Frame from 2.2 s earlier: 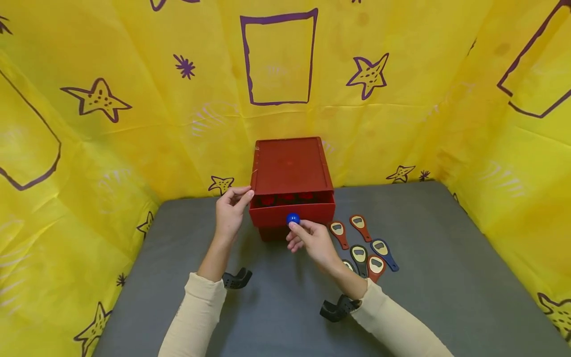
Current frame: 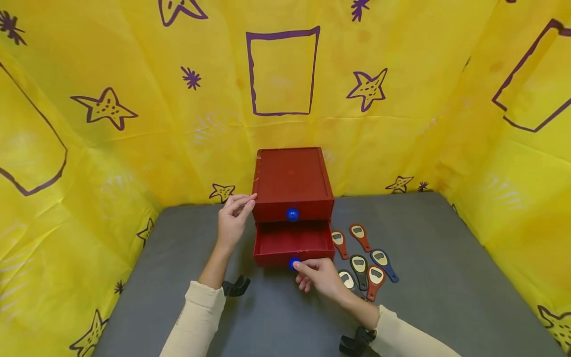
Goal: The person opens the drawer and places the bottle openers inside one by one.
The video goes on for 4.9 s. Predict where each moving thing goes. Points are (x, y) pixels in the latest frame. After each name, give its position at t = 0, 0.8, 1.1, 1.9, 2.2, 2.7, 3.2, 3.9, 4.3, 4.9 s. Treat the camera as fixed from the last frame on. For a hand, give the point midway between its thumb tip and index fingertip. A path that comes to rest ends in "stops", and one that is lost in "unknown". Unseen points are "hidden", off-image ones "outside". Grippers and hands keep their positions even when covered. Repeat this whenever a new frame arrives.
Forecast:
blue bottle opener: (383, 263) (383, 263) (383, 263) (383, 263) (383, 263) (382, 260) (385, 259) (386, 260) (385, 259) (377, 248)
right hand: (290, 272) (290, 290) (289, 288) (336, 291) (367, 265) (386, 274) (391, 271) (390, 272) (388, 268) (380, 255)

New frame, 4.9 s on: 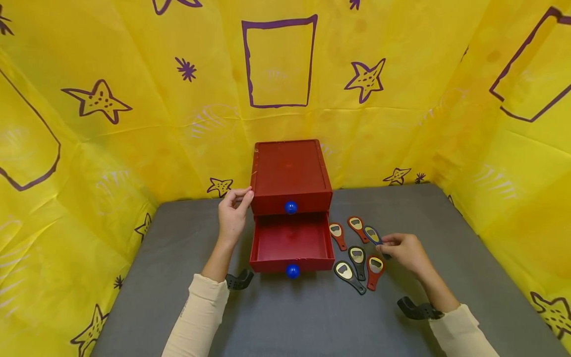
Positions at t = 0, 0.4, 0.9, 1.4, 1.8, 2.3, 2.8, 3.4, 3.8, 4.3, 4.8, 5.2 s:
blue bottle opener: (376, 239) (367, 231) (344, 226) (324, 223) (300, 235) (280, 241) (272, 243) stops
right hand: (378, 247) (370, 239) (347, 235) (330, 232) (305, 242) (281, 249) (266, 245) (309, 231) (338, 216) (349, 211) (354, 216) (357, 232)

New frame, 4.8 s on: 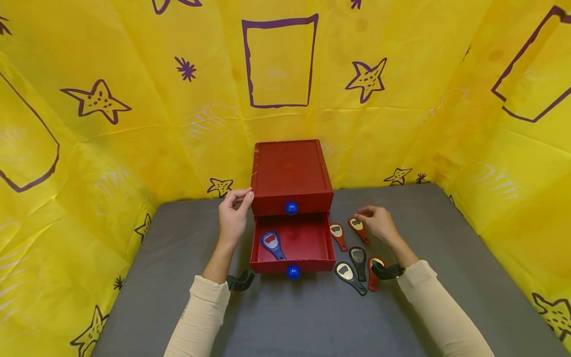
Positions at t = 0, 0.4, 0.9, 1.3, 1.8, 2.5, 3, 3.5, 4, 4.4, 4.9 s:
red bottle opener: (359, 229) (358, 227) (357, 228) (357, 228) (358, 228) (360, 222) (356, 218) (342, 222) (320, 230) (298, 234) (291, 238)
right hand: (355, 216) (358, 232) (360, 236) (360, 236) (360, 238) (361, 227) (360, 224) (347, 229) (325, 237) (301, 240) (287, 236)

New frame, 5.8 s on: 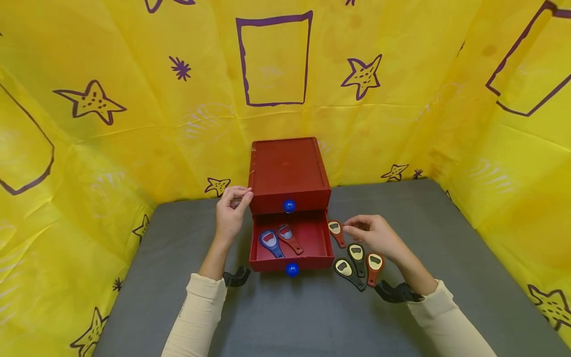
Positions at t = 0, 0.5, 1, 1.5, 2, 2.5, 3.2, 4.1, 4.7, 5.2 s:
red bottle opener: (374, 268) (374, 268) (374, 268) (371, 266) (374, 263) (380, 265) (380, 262) (367, 246) (347, 233) (326, 229)
right hand: (341, 231) (361, 237) (371, 254) (371, 271) (379, 272) (386, 276) (383, 271) (371, 254) (352, 241) (331, 236)

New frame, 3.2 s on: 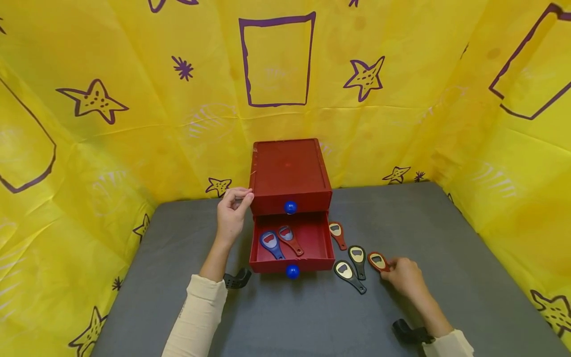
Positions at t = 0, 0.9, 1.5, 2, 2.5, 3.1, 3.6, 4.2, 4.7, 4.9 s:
red bottle opener: (381, 265) (369, 248) (349, 235) (327, 231) (310, 233) (305, 232) (306, 236) stops
right hand: (384, 274) (372, 257) (353, 243) (332, 238) (314, 238) (309, 237) (305, 238) (309, 249) (306, 266) (302, 279)

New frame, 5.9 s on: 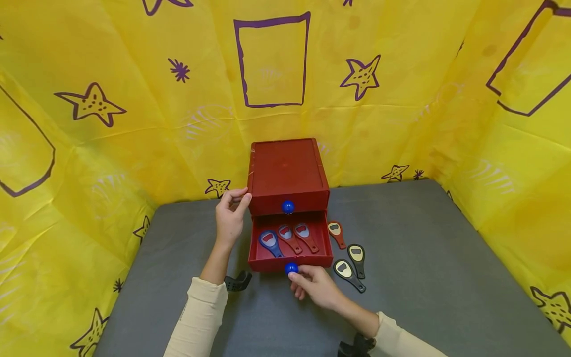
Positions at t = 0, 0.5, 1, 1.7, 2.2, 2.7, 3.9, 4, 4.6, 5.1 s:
middle red drawer with blue knob: (290, 244) (291, 239) (290, 227) (290, 221) stops
bottom red drawer with blue knob: hidden hidden hidden (290, 236) (290, 236) (291, 243) (293, 257) stops
right hand: (286, 281) (287, 267) (286, 242) (289, 237) (287, 245) (288, 258) (291, 290) (291, 291) (312, 294) (345, 285)

